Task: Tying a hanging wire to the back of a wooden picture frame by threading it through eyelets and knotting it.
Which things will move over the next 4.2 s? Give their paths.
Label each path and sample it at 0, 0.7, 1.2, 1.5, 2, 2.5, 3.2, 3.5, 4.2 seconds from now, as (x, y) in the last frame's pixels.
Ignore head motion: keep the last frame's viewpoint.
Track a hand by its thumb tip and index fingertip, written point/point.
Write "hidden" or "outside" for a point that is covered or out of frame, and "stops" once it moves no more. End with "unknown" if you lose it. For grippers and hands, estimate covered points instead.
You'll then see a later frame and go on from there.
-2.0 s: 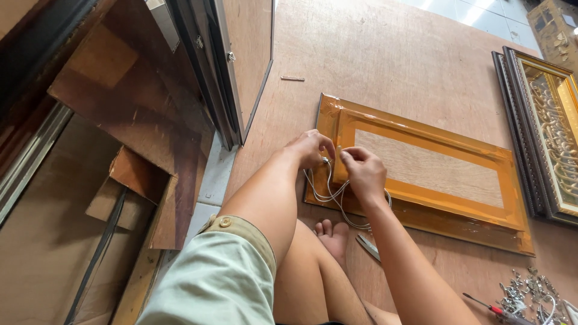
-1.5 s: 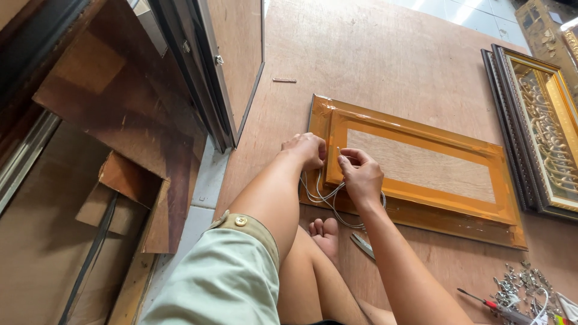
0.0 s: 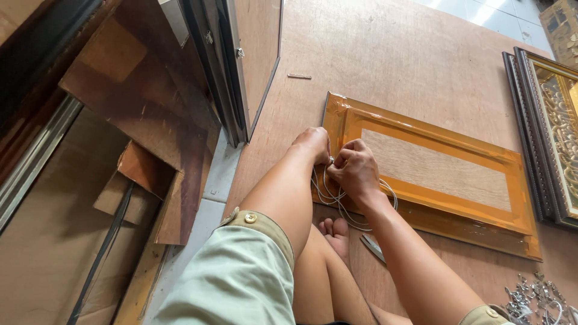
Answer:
left hand: (327, 162)/(328, 159) (332, 152)/(339, 153) (331, 154)/(332, 153) (326, 153)/(327, 154) (334, 157)/(338, 159) (321, 153)/(341, 149) (342, 153)/(343, 160) (337, 142)/(338, 144) (328, 161)/(330, 160)
right hand: (335, 166)/(338, 168) (334, 166)/(335, 164) (334, 166)/(335, 163) (335, 166)/(340, 156) (336, 166)/(340, 158) (345, 156)/(348, 158) (343, 154)/(344, 147) (346, 156)/(347, 155) (333, 167)/(335, 168)

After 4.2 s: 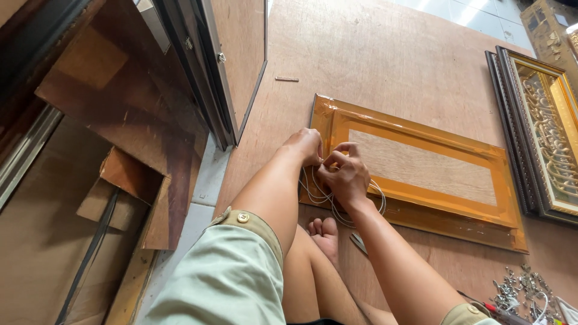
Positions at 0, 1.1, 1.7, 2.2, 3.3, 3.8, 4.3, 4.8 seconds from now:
white hanging cord: (329, 196) (329, 195) (328, 197) (329, 195) (330, 197) (336, 198) (342, 207) (344, 210)
left hand: (319, 162)/(321, 161) (317, 161)/(319, 160) (316, 163)/(319, 161) (316, 162)/(320, 161) (318, 167)/(322, 156) (330, 159)/(332, 156) (322, 166)/(325, 166) (334, 173)/(334, 169)
right hand: (323, 168)/(325, 169) (325, 165)/(326, 165) (326, 169)/(327, 167) (327, 169)/(327, 167) (327, 166)/(328, 161) (342, 160)/(344, 158) (345, 164)/(348, 161) (349, 163)/(352, 161)

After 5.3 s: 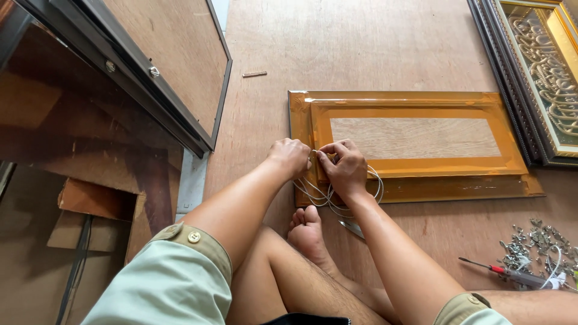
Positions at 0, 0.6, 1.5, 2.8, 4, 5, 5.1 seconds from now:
left hand: (307, 161)/(302, 160) (302, 164)/(299, 163) (305, 166)/(301, 166) (308, 152)/(314, 156) (307, 154)/(310, 155) (296, 148)/(300, 148) (290, 145)/(293, 146)
right hand: (319, 154)/(321, 150) (312, 167)/(313, 163) (311, 165)/(311, 164) (309, 165)/(310, 161) (308, 166)/(312, 154) (305, 156)/(304, 153) (304, 156)/(305, 154)

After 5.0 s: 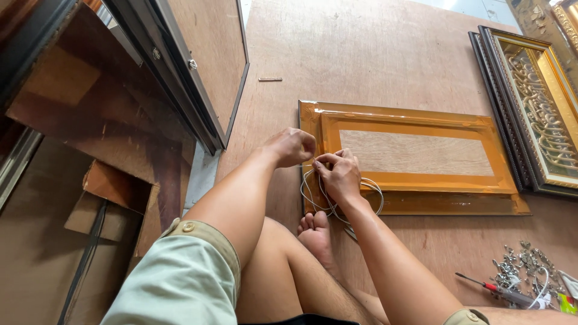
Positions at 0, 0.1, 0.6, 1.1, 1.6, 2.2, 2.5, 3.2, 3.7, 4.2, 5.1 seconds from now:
white hanging cord: (330, 202) (329, 202) (329, 200) (328, 198) (328, 196) (333, 188) (336, 177) (375, 134) (367, 117) (371, 124) (351, 149)
left hand: (310, 155)/(314, 156) (304, 152)/(307, 153) (296, 160)/(299, 157) (308, 151)/(316, 150) (311, 147)/(317, 148) (351, 105)/(352, 103) (376, 124)/(367, 136) (397, 127)/(399, 124) (336, 102)/(335, 111) (341, 155)/(340, 156) (311, 168)/(312, 166)
right hand: (317, 164)/(317, 161) (317, 163)/(317, 161) (316, 165)/(316, 161) (314, 164)/(315, 161) (316, 163)/(316, 158) (346, 117)/(339, 124) (459, 51)/(437, 36) (417, 120)/(397, 110) (386, 97)/(367, 102) (394, 104)/(378, 110) (361, 144)/(356, 142)

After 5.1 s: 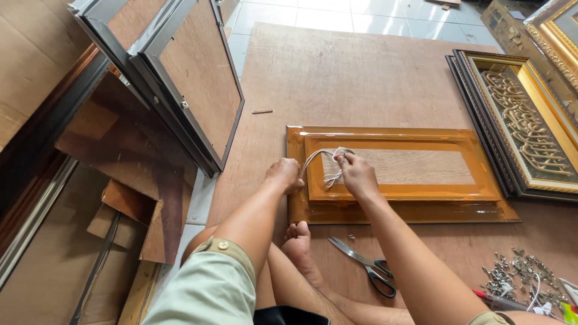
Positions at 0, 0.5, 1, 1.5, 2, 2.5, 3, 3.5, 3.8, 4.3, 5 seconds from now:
white hanging cord: (331, 162) (328, 162) (328, 163) (328, 163) (327, 165) (326, 166) (343, 125) (387, 122) (350, 166) (346, 164) (344, 141)
left hand: (298, 182)/(299, 180) (295, 186)/(302, 181) (298, 178)/(300, 178) (297, 180)/(300, 179) (296, 176)/(298, 177) (294, 185)/(296, 179) (294, 192)/(299, 172) (303, 183)/(300, 179) (304, 170)/(304, 172) (323, 168)/(324, 169) (311, 161)/(302, 174)
right hand: (337, 157)/(334, 156) (336, 165)/(327, 166) (331, 167)/(323, 168) (332, 167)/(324, 168) (331, 168)/(323, 169) (332, 168)/(324, 169) (431, 40)/(416, 46) outside (357, 130)/(351, 133) (318, 171)/(314, 171) (358, 122)/(351, 120)

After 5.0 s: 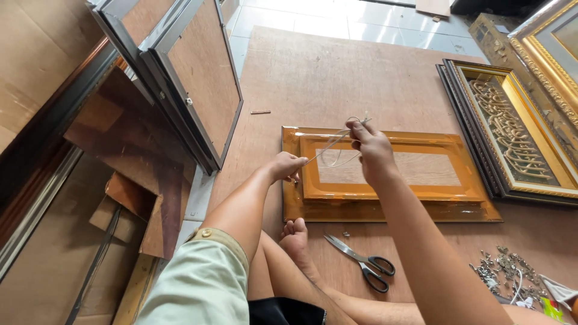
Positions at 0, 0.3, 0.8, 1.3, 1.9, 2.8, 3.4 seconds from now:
white hanging cord: (341, 143) (364, 150) (399, 173) (414, 190) (451, 209) (393, 182) (422, 181)
left hand: (308, 161)/(300, 174) (293, 160)/(289, 165) (322, 163)/(308, 175) (422, 184)/(407, 186) (470, 201)/(452, 203) (439, 184)/(431, 180) (516, 187)/(510, 188)
right hand: (355, 124)/(348, 123) (389, 140)/(382, 140) (509, 171)/(500, 168) (544, 194)/(541, 192) (531, 184)/(527, 186) (453, 192)/(435, 209) (511, 186)/(508, 180)

